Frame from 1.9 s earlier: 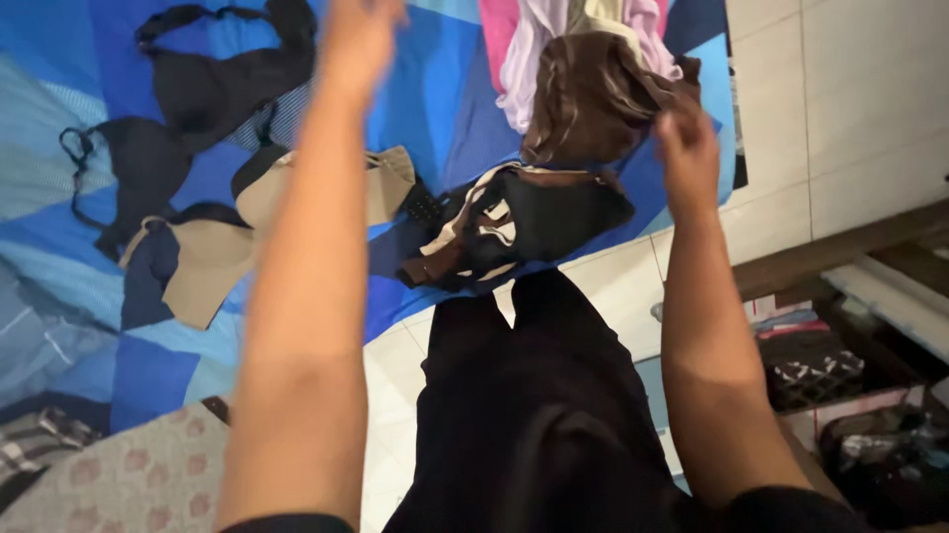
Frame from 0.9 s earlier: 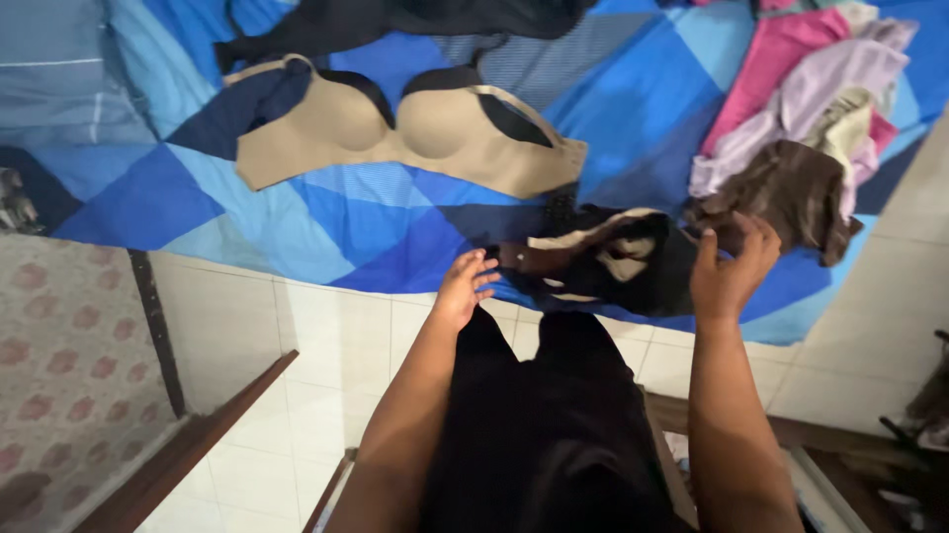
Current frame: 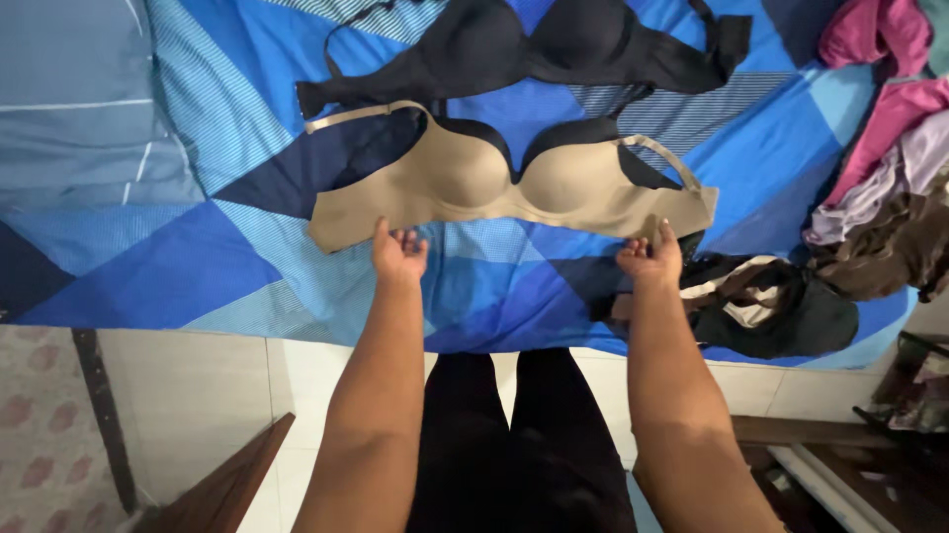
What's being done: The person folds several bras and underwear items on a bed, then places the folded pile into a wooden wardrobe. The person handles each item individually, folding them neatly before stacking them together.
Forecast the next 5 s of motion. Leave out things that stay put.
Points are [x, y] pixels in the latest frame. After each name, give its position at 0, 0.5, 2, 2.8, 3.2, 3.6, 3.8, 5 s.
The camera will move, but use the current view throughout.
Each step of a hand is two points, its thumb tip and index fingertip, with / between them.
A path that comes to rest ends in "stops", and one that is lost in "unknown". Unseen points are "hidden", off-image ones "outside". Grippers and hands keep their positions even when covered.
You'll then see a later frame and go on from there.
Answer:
beige bra: [513, 192] [513, 187] [503, 185] [538, 214] [508, 263] [546, 303] [531, 298] [540, 268]
black wide-band bra: [546, 141] [546, 136] [539, 147] [461, 240] [477, 317] [599, 369] [577, 327] [476, 209]
left hand: [376, 215]/[389, 218] [324, 212]/[330, 212] [504, 213]/[505, 202] [549, 311]/[543, 284] [511, 347]/[496, 324] [468, 336]/[469, 271] [493, 331]/[479, 301] [427, 276]/[425, 245]
right hand: [670, 213]/[652, 220] [723, 216]/[704, 219] [596, 222]/[594, 222] [542, 305]/[559, 267] [534, 369]/[591, 283] [605, 428]/[644, 242] [575, 411]/[624, 270] [636, 240]/[585, 189]

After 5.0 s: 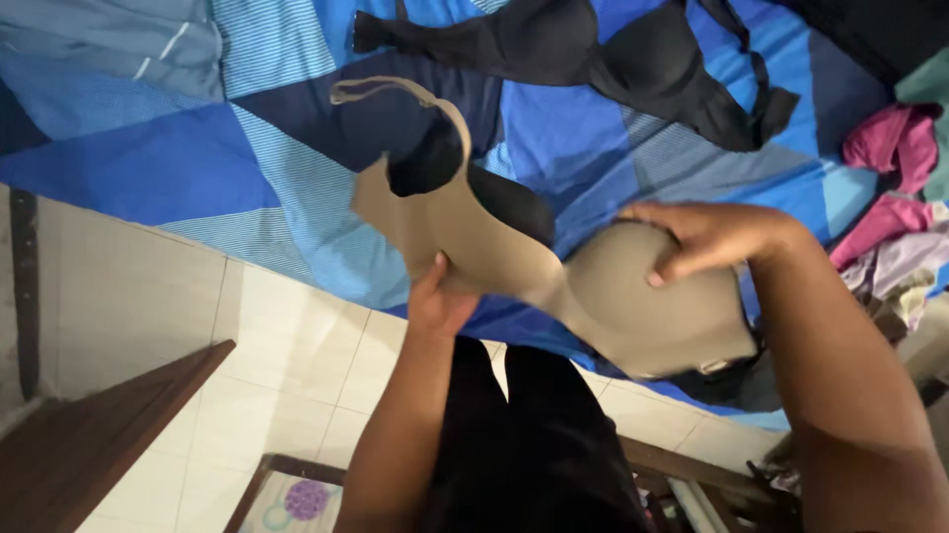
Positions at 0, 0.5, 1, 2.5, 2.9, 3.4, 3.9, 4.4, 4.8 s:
beige bra: [556, 281] [510, 171] stops
black bra with thin straps: [596, 62] [596, 62] [604, 50] [611, 428] [597, 392] [629, 393] [630, 383] [595, 391] [595, 396]
black wide-band bra: [512, 207] [539, 145] [549, 127] stops
left hand: [439, 256]/[443, 224] [391, 168]/[379, 162] [404, 239]/[405, 238] [594, 479]/[592, 465] [506, 256]/[512, 247] [485, 176]/[492, 172] [599, 370]/[600, 334] [517, 263]/[525, 246] [484, 177]/[490, 174]
right hand: [650, 280]/[614, 219] [576, 183]/[587, 132] [659, 75]/[654, 72] [572, 460]/[625, 434] [595, 393]/[598, 369] [669, 415]/[651, 388] [645, 397]/[634, 369] [631, 414]/[622, 376] [622, 430]/[607, 391]

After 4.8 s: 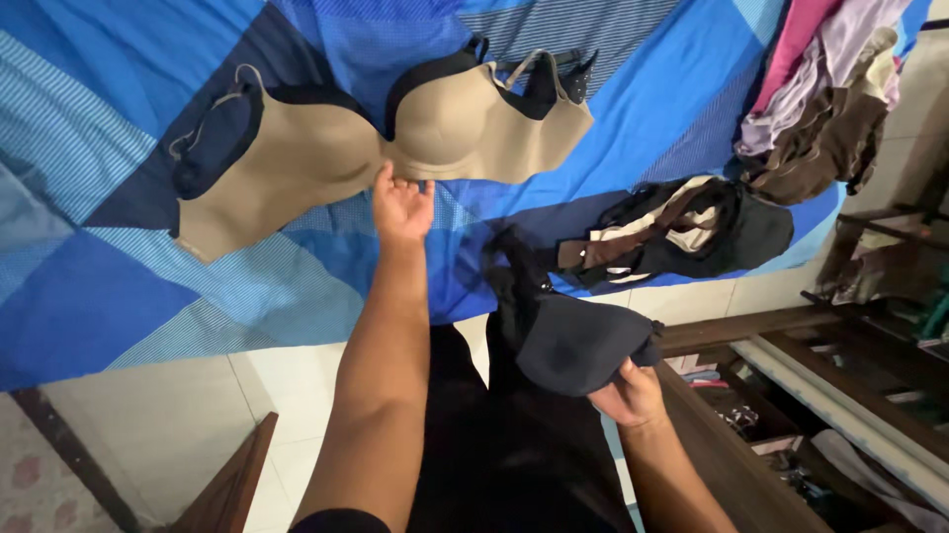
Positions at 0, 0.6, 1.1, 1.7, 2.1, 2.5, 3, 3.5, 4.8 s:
beige bra: [385, 145] [385, 145] [385, 145] [385, 145] [385, 145] [393, 145] [430, 225] [642, 511] outside
black bra with thin straps: [581, 341] [571, 302] [442, 366] [430, 289] [419, 317] stops
left hand: [384, 166]/[391, 158] [418, 194]/[418, 198] [406, 438]/[407, 343] [354, 342]/[345, 306] [424, 180]/[387, 145] [421, 175]/[391, 144] [425, 286]/[389, 285] outside/[560, 458] outside/[444, 506]
right hand: [625, 359]/[598, 325] [611, 320]/[584, 291] [497, 350]/[467, 313] [488, 288]/[473, 262] [512, 280]/[512, 274] [530, 301]/[527, 295] [508, 326]/[551, 282] [601, 467]/[639, 375] [534, 504]/[499, 467]

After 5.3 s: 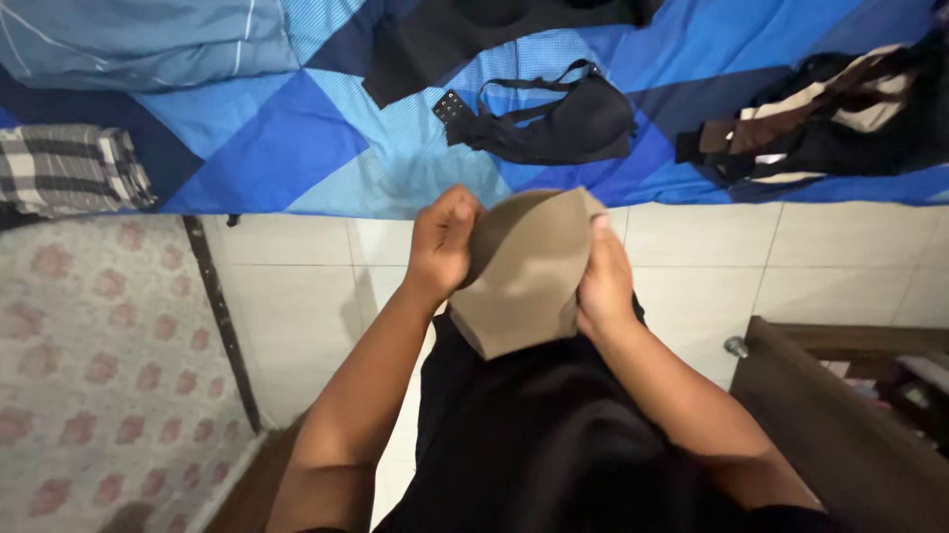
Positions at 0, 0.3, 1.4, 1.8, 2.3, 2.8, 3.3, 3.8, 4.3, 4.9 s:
beige bra: [526, 274] [548, 272] [711, 209] [608, 172] [551, 156] [489, 226] [508, 115] [529, 131] [500, 124] [579, 142]
black bra with thin straps: [564, 126] [564, 126] [593, 141] [599, 200] [549, 206] [526, 164] [541, 117] [544, 137] [536, 108] [580, 137]
black wide-band bra: [489, 22] [489, 22] [489, 22] [489, 22] [489, 22] [489, 22] [489, 22] [543, 14] outside outside
left hand: [483, 212]/[474, 221] [538, 254]/[529, 219] [582, 150]/[571, 143] [557, 208]/[560, 178] [511, 210]/[494, 158] [470, 257]/[470, 214] [486, 176]/[474, 117] [545, 31]/[533, 4] outside outside
right hand: [607, 224]/[568, 214] [626, 250]/[593, 219] [707, 224]/[726, 216] [613, 227]/[624, 206] [552, 249]/[572, 211] [547, 167]/[550, 149] [552, 143]/[558, 132] [562, 169]/[566, 169] [549, 137]/[554, 128] [607, 157]/[627, 125]

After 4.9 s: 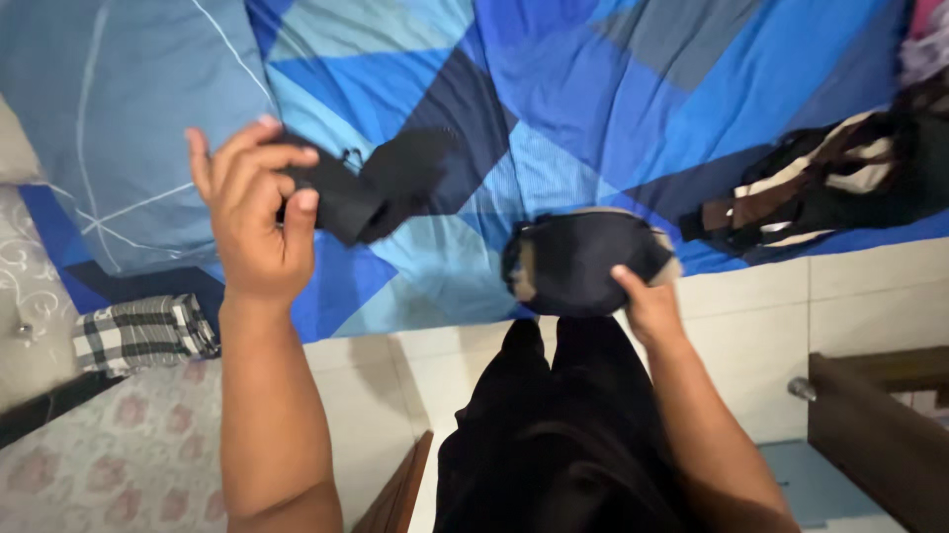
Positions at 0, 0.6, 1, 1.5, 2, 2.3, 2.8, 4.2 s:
beige bra: [586, 259] [575, 317] [588, 322] [604, 335] [582, 295] [634, 284] [504, 435] [877, 471]
black bra with thin straps: [586, 264] [560, 320] [573, 326] [582, 343] [531, 294] [586, 312] [496, 471] [911, 514]
black wide-band bra: [353, 185] [403, 372] [402, 390] [437, 413] [464, 374] [361, 359] [507, 379] outside
left hand: [324, 182]/[297, 205] [545, 334]/[514, 320] [573, 342]/[544, 337] [596, 367]/[573, 354] [502, 441]/[475, 423] [248, 327]/[264, 326] [523, 361]/[476, 361] [670, 410]/[671, 362]
right hand: [615, 267]/[627, 233] [523, 322]/[544, 267] [559, 361]/[549, 292] [584, 365]/[553, 308] [534, 321]/[539, 281] [613, 344]/[625, 290] [511, 466]/[512, 428] outside

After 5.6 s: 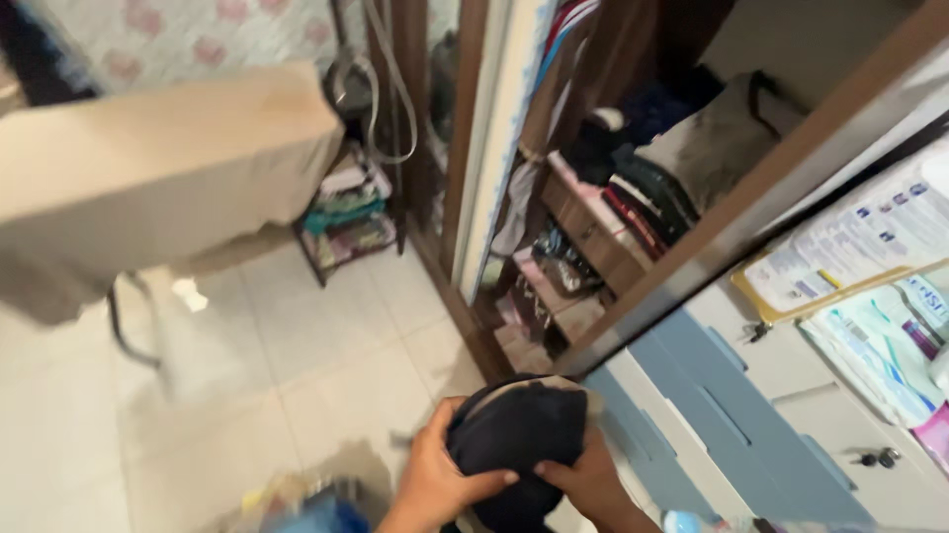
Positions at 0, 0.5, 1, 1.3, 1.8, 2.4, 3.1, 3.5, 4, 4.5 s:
beige bra: [526, 397] [546, 199] [647, 16] [775, 28] [793, 35] [806, 19] outside outside outside outside
black bra with thin straps: [519, 441] [549, 236] outside outside outside outside outside outside outside outside
black wide-band bra: [497, 385] [526, 184] hidden hidden hidden hidden hidden hidden hidden hidden
left hand: [510, 475]/[483, 409] [453, 152]/[510, 171] outside outside outside outside outside outside outside outside
right hand: [540, 464]/[552, 418] [567, 242]/[586, 221] outside outside outside outside outside outside outside outside

